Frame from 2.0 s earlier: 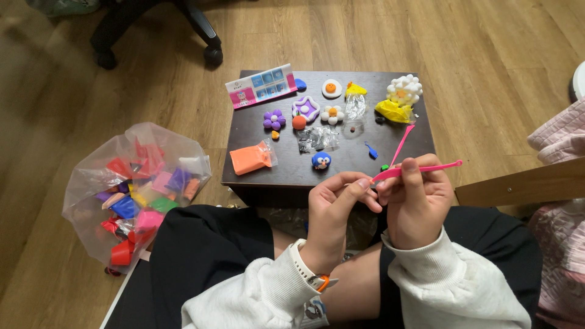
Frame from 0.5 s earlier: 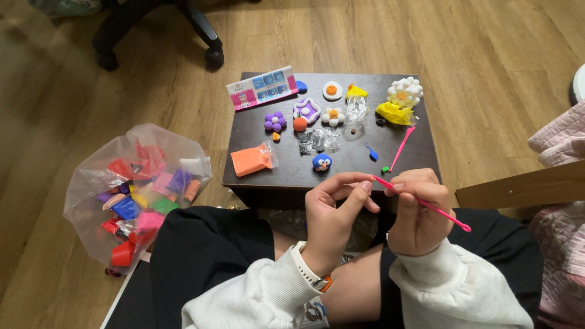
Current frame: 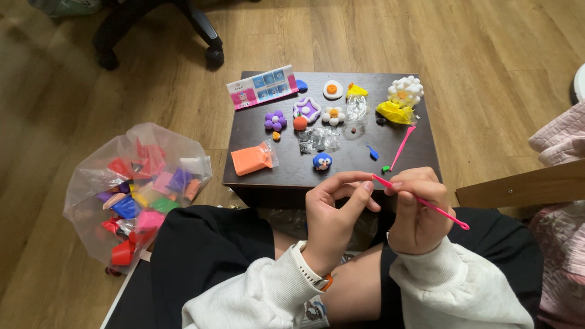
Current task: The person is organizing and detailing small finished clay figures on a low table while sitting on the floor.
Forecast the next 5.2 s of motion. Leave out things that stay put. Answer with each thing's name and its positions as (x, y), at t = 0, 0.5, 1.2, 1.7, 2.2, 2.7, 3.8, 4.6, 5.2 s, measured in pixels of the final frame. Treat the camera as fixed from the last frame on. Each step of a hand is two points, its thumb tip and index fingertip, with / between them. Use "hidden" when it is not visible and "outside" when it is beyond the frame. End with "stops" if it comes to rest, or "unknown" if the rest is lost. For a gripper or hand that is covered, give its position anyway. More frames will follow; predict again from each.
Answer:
pink plastic clay knife: (421, 201) (421, 200) (422, 201) (441, 191) (444, 188) (452, 186) (452, 187) (454, 181) (423, 185)
left hand: (372, 186)/(375, 177) (369, 183)/(374, 176) (366, 178)/(367, 177) (295, 137)/(294, 135) (364, 171)/(353, 177) (364, 171)/(349, 167) (354, 183)/(344, 178) (357, 176)/(358, 161) (360, 173)/(367, 165)
right hand: (405, 190)/(394, 187) (404, 191)/(395, 185) (399, 192)/(397, 191) (424, 182)/(415, 182) (426, 179)/(419, 179) (435, 180)/(426, 177) (437, 181)/(425, 178) (439, 176)/(428, 173) (408, 179)/(401, 176)

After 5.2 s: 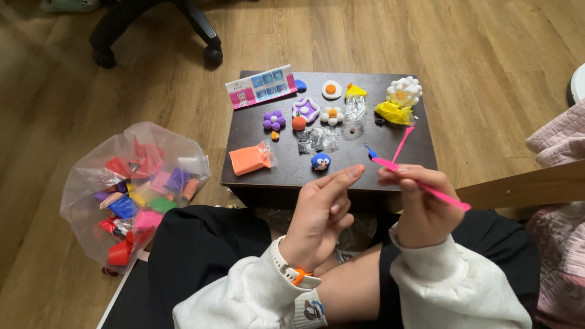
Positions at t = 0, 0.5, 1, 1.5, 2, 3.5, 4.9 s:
pink plastic clay knife: (420, 184) (405, 181) (402, 172) (395, 168) (374, 170) (377, 169) (369, 171)
left hand: (357, 172)/(364, 164) (356, 185)/(363, 166) (348, 192)/(359, 168) (346, 190)/(356, 168) (331, 189)/(339, 163) (350, 204)/(354, 183) (348, 204)/(357, 185)
right hand: (405, 178)/(398, 175) (361, 179)/(387, 167) (363, 172)/(384, 160) (361, 173)/(375, 157) (357, 181)/(354, 163) (379, 189)/(359, 165) (364, 173)/(358, 178)

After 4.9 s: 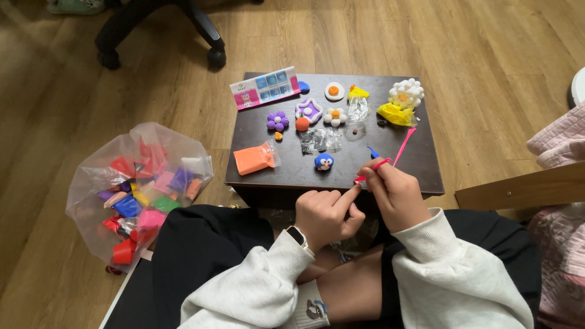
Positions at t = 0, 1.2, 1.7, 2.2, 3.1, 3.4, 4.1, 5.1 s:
pink plastic clay knife: (372, 170) (374, 169) (373, 169) (373, 170) (373, 169) (377, 169) (373, 170) (400, 185)
left hand: (351, 203)/(360, 184) (345, 197)/(351, 178) (342, 197)/(350, 177) (343, 198)/(352, 176) (343, 196)/(350, 177) (341, 193)/(346, 178) stops
right hand: (367, 172)/(361, 177) (370, 168)/(364, 176) (368, 170)/(363, 176) (366, 170)/(361, 176) (368, 171)/(364, 177) (373, 169)/(367, 176) (368, 171)/(363, 177) (396, 195)/(395, 187)

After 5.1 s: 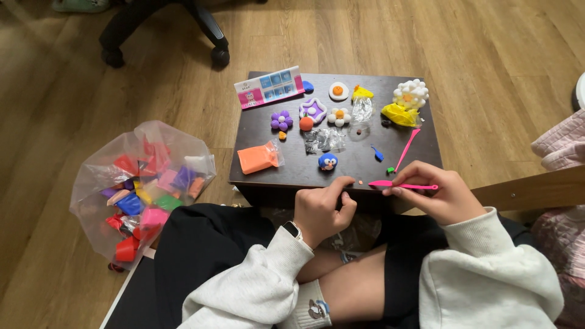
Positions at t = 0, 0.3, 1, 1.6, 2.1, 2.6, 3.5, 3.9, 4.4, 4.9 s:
pink plastic clay knife: (403, 186) (396, 190) (395, 187) (402, 174) (408, 167) (388, 160) (380, 185) (374, 188) (374, 183) (389, 166)
round blue clay figure with white eyes: (327, 162) (327, 162) (327, 162) (327, 162) (327, 162) (327, 162) (331, 143) (344, 151) (345, 152) (332, 145)
tiny peach clay piece: (360, 182) (360, 182) (360, 182) (365, 162) (345, 174) (345, 174) (345, 174) (345, 174) (345, 173) (343, 170)
left hand: (342, 192)/(350, 178) (343, 193)/(349, 184) (334, 188)/(344, 184) (345, 179)/(351, 158) (320, 156)/(314, 136) (332, 182)/(336, 134) (331, 155)/(323, 121) (344, 163)/(335, 129) (345, 162)/(335, 128) (337, 156)/(328, 131)
right hand: (399, 195)/(398, 188) (399, 201)/(395, 195) (394, 192)/(393, 189) (398, 179)/(400, 172) (404, 170)/(406, 167) (372, 176)/(365, 145) (373, 182)/(357, 183) (367, 188)/(354, 185) (367, 183)/(354, 180) (386, 167)/(367, 161)

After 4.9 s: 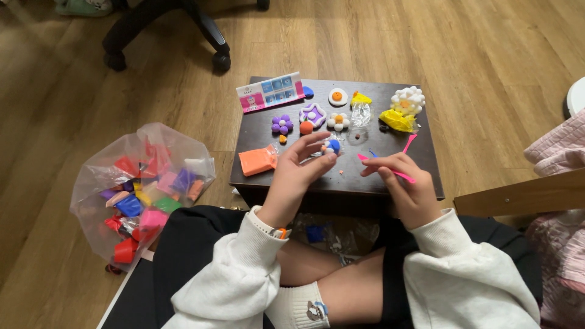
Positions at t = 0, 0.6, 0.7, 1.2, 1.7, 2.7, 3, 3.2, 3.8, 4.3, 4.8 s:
pink plastic clay knife: (386, 168) (364, 165) (364, 166) (361, 161) (366, 152) (384, 153) (402, 152) (410, 149) (414, 146) (419, 149) (421, 149)
round blue clay figure with white eyes: (331, 147) (321, 145) (320, 144) (318, 143) (320, 145) (342, 159) (345, 164) (350, 167) stops
tiny peach clay piece: (341, 171) (339, 172) (339, 172) (337, 170) hidden hidden hidden (364, 150) (359, 155) (359, 163) (359, 163)
left hand: (336, 157)/(327, 134) (313, 142)/(318, 130) (311, 142)/(316, 130) (311, 144)/(315, 131) (311, 143)/(317, 132) (331, 169)/(332, 141) (329, 172)/(338, 150) (335, 176)/(342, 153) stops
right hand: (382, 169)/(364, 163) (356, 180)/(341, 156) (356, 181)/(341, 156) (343, 175)/(340, 151) (339, 165)/(343, 144) (395, 166)/(382, 145) (395, 170)/(389, 137) (397, 172)/(396, 135) (391, 175)/(395, 130) (389, 180)/(398, 130) (387, 180)/(400, 129)

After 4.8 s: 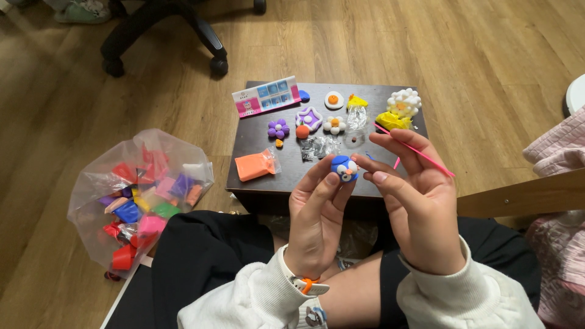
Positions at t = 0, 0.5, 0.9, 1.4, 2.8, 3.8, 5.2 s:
pink plastic clay knife: (414, 151) (414, 150) (426, 148) (426, 145) (396, 182) (445, 182) (425, 165)
round blue clay figure with white eyes: (344, 168) (346, 169) (342, 165) (320, 160) (335, 160) (372, 182) (356, 170)
left hand: (332, 180)/(334, 157) (334, 181)/(336, 158) (327, 173)/(328, 147) (320, 160)/(319, 152) (342, 174)/(333, 146) (382, 200)/(369, 170) (365, 184)/(349, 151)
right hand: (380, 183)/(394, 131) (383, 180)/(395, 131) (394, 176)/(409, 127) (390, 158)/(410, 127) (396, 182)/(374, 176) (388, 183)/(435, 175) (383, 173)/(416, 157)

